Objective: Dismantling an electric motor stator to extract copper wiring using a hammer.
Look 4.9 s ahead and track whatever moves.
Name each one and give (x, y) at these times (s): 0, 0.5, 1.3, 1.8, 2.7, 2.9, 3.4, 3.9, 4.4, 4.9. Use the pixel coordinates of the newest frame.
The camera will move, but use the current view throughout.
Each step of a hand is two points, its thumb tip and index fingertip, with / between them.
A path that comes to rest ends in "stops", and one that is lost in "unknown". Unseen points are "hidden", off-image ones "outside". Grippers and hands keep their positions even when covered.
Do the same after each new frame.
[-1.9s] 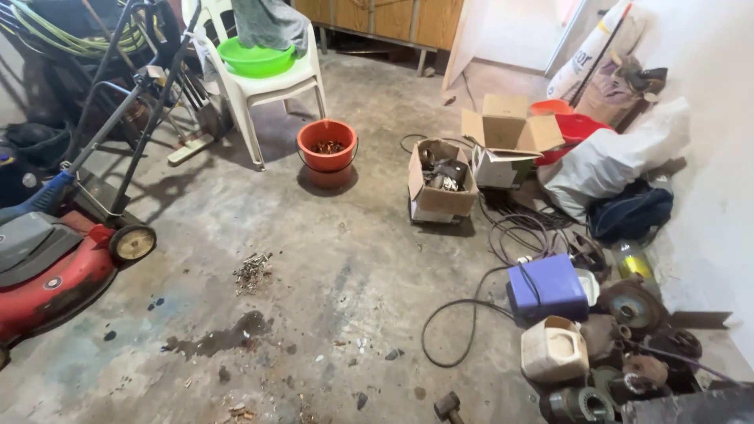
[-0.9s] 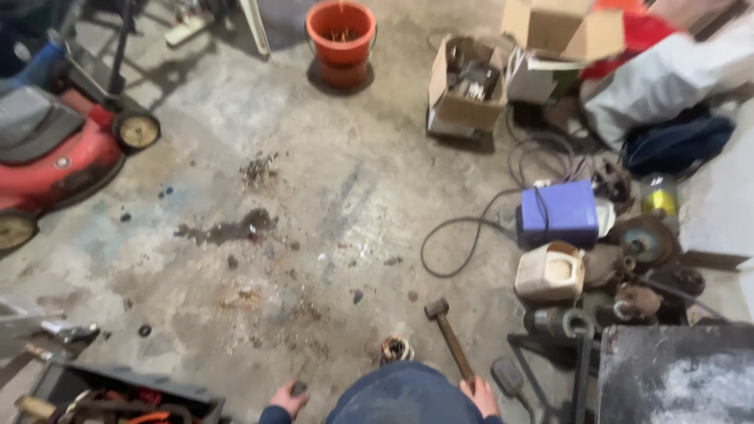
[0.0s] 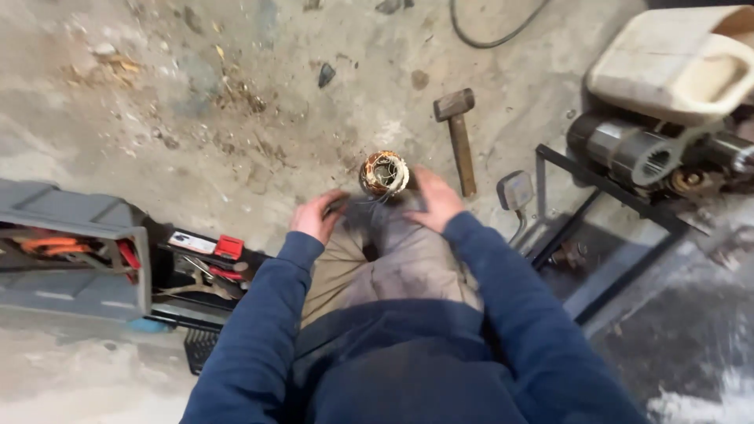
motor stator with copper windings: (383, 177) (377, 137) (383, 137) (393, 146) (399, 180) stops
wooden-handled club hammer: (459, 135) (459, 135) (459, 135) (459, 135) (456, 139) (440, 144) (419, 131) (440, 72) (446, 87) (406, 157)
short steel chisel: (335, 206) (336, 144) (367, 139) (383, 128) (389, 129) (392, 138) (393, 149) (393, 155) (395, 161) hidden
left hand: (342, 210)/(343, 197) (342, 143)/(346, 132) (373, 141)/(374, 127) (394, 127)/(389, 125) (398, 130)/(392, 129) (400, 138)/(393, 136) (402, 150)/(393, 140) (399, 150)/(397, 143) (401, 155)/(400, 151) (408, 161)/(404, 161)
right hand: (407, 215)/(420, 167) (378, 178)/(396, 136) (381, 173)/(392, 130) (379, 164)/(396, 134) (461, 167)/(471, 143) (444, 167)/(452, 142) (429, 155)/(427, 124) (421, 109)/(437, 62) (420, 128)/(428, 91) (433, 165)/(430, 134)

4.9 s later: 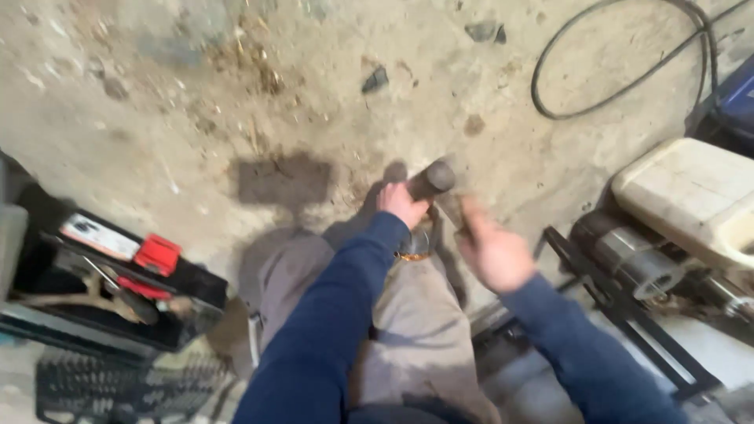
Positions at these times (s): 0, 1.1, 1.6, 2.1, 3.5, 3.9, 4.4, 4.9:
motor stator with copper windings: (416, 239) (421, 208) (411, 201) (416, 209) (406, 227) stops
wooden-handled club hammer: (451, 211) (481, 203) (481, 203) (481, 203) (477, 220) (489, 214) (604, 149) (633, 169)
short steel chisel: hidden (401, 206) (396, 203) (411, 173) (394, 194) (395, 192) (399, 190) (401, 194)
left hand: (431, 197)/(422, 191) (417, 219)/(406, 195) (408, 214)/(397, 189) (416, 177)/(420, 158) (403, 191)/(402, 188) stops
right hand: (482, 234)/(493, 199) (434, 240)/(459, 196) (409, 241)/(429, 184) (409, 243)/(431, 186) (469, 226)/(489, 216) (483, 238)/(504, 205) (529, 209)/(551, 177) (530, 203)/(540, 189)

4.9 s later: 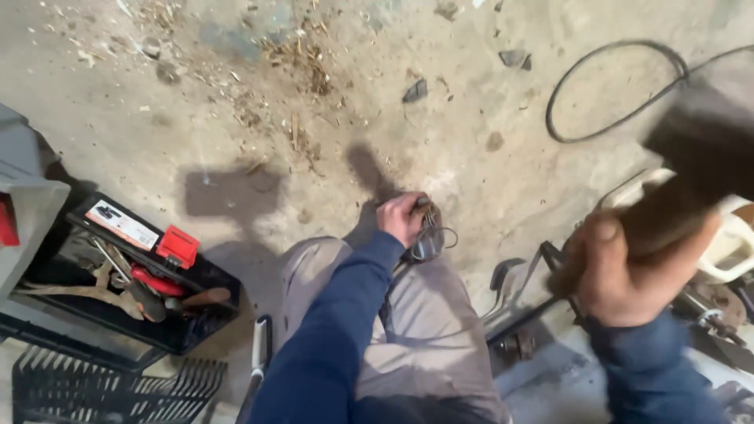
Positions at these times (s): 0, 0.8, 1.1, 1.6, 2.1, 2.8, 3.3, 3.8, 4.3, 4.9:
motor stator with copper windings: (426, 237) (420, 226) (404, 230) (407, 221) (413, 228) (425, 216) (423, 226) stops
wooden-handled club hammer: (672, 200) (493, 228) (477, 220) (477, 220) (477, 220) (477, 220) (493, 225) (488, 193) (498, 199) (531, 217)
short steel chisel: (421, 204) (375, 201) (380, 205) (388, 208) (417, 199) (434, 176) (442, 177) (435, 185) (428, 192) (406, 183)
left hand: (423, 201)/(423, 193) (394, 196)/(381, 201) (396, 212)/(379, 215) (398, 212)/(383, 213) (422, 201)/(429, 187) (444, 176)/(440, 175) (451, 182)/(444, 179) (435, 186)/(430, 179) (429, 196)/(429, 187) (415, 185)/(419, 179)
right hand: (580, 222)/(585, 211) (485, 236)/(488, 227) (429, 249)/(463, 199) (404, 254)/(436, 199) (406, 252)/(439, 198) (413, 238)/(449, 191) (483, 242)/(493, 227) (503, 225)/(514, 172) (507, 226)/(520, 168) (512, 240)/(545, 205)

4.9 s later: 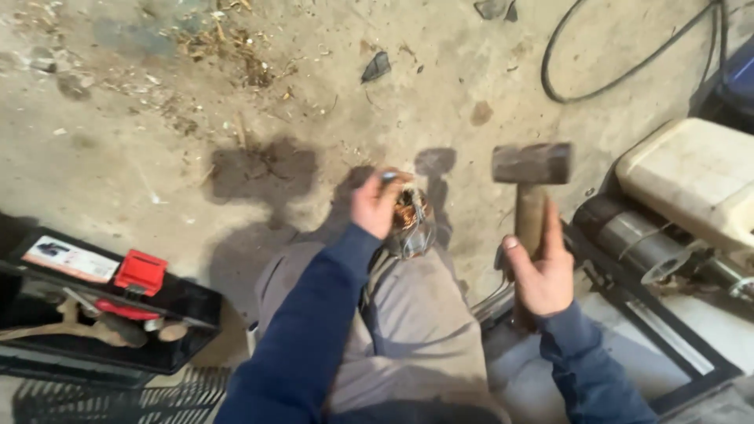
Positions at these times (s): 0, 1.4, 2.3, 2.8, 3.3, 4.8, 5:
motor stator with copper windings: (411, 223) (418, 209) (419, 195) (429, 212) stops
wooden-handled club hammer: (530, 212) (489, 232) (489, 229) (489, 226) (513, 180) (511, 231) (515, 235)
short steel chisel: (388, 180) (438, 238) (401, 166) (411, 143) (399, 144) (406, 172) (413, 177)
left hand: (398, 182)/(402, 175) (435, 240)/(434, 219) (416, 178)/(408, 153) (423, 144)/(421, 139) (415, 149)/(407, 144) (422, 177)/(426, 172) (427, 179)/(432, 174)
right hand: (508, 239)/(546, 197) (481, 245)/(491, 219) (481, 242)/(490, 216) (481, 240)/(490, 215) (509, 208)/(528, 160) (504, 253)/(523, 217) (508, 257)/(527, 219)

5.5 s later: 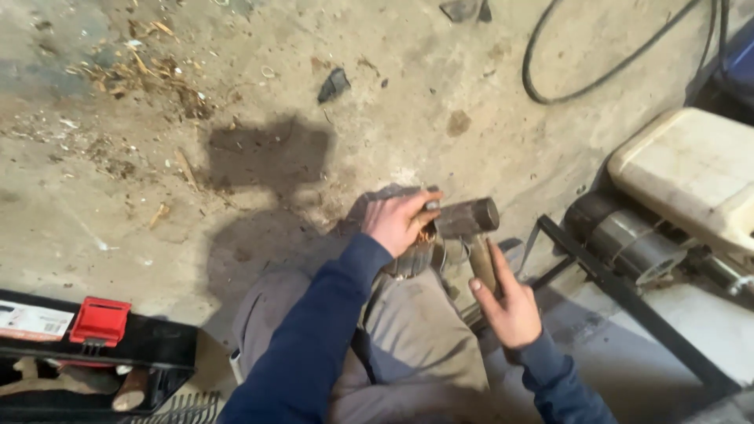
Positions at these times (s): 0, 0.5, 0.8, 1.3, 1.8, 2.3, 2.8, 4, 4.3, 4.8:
motor stator with copper windings: (413, 251) (413, 251) (413, 251) (413, 251) (413, 251) (394, 224) (357, 248) (355, 229) stops
wooden-handled club hammer: (481, 259) (488, 238) (657, 251) (474, 242) (528, 248) (471, 243) (474, 241) stops
short steel chisel: (430, 206) (423, 208) (427, 211) (413, 203) (397, 194) (392, 234) (382, 271) (387, 183) (385, 190) (375, 185)
left hand: (436, 214)/(439, 195) (433, 213)/(428, 204) (436, 217)/(431, 208) (431, 213)/(430, 200) (417, 203)/(411, 197) (405, 249)/(391, 224) (382, 280)/(374, 268) (395, 189)/(396, 173) (388, 198)/(390, 179) (381, 190)/(380, 177)
right hand: (476, 285)/(494, 243) (504, 264)/(521, 213) (551, 266)/(601, 222) (491, 274)/(508, 224) (516, 270)/(544, 231) (463, 256)/(471, 229) (465, 256)/(473, 228) stops

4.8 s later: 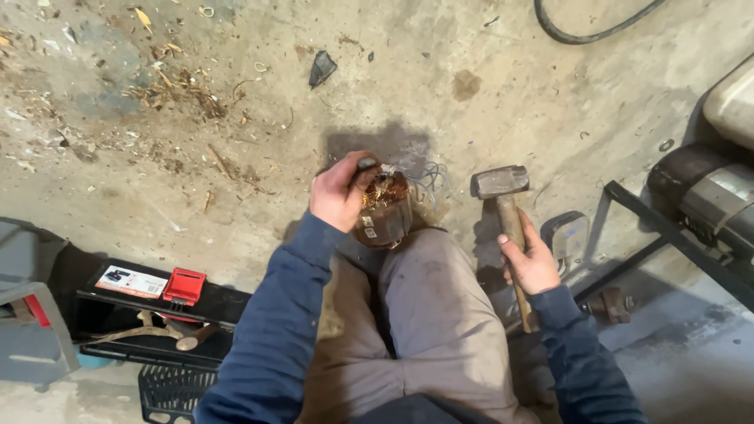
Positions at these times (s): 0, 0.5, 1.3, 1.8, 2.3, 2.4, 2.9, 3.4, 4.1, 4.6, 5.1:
motor stator with copper windings: (382, 208) (382, 208) (376, 223) (372, 228) (376, 243) (376, 243) (376, 243) (376, 243) (373, 243) (368, 255) (368, 255)
wooden-handled club hammer: (510, 224) (480, 223) (480, 223) (480, 223) (480, 223) (480, 223) (505, 227) (482, 241) (482, 241) (482, 241) (515, 244)
short steel chisel: (365, 165) (283, 200) (324, 234) (348, 206) (351, 195) (342, 201) (348, 206) (349, 198) (358, 206) stops
left hand: (371, 170)/(371, 157) (291, 201)/(294, 187) (327, 234)/(328, 221) (349, 210)/(352, 192) (355, 199)/(357, 187) (355, 205)/(357, 195) (356, 206)/(357, 198) (357, 204)/(358, 194) (361, 205)/(362, 195) stops
right hand: (499, 239)/(514, 207) (395, 243)/(413, 184) (355, 260)/(357, 228) (352, 255)/(352, 217) (420, 231)/(434, 203) (480, 213)/(496, 195) (490, 226)/(520, 211) (376, 276)/(414, 221) (358, 276)/(382, 194) (469, 243)/(493, 217) (503, 241)/(519, 227)

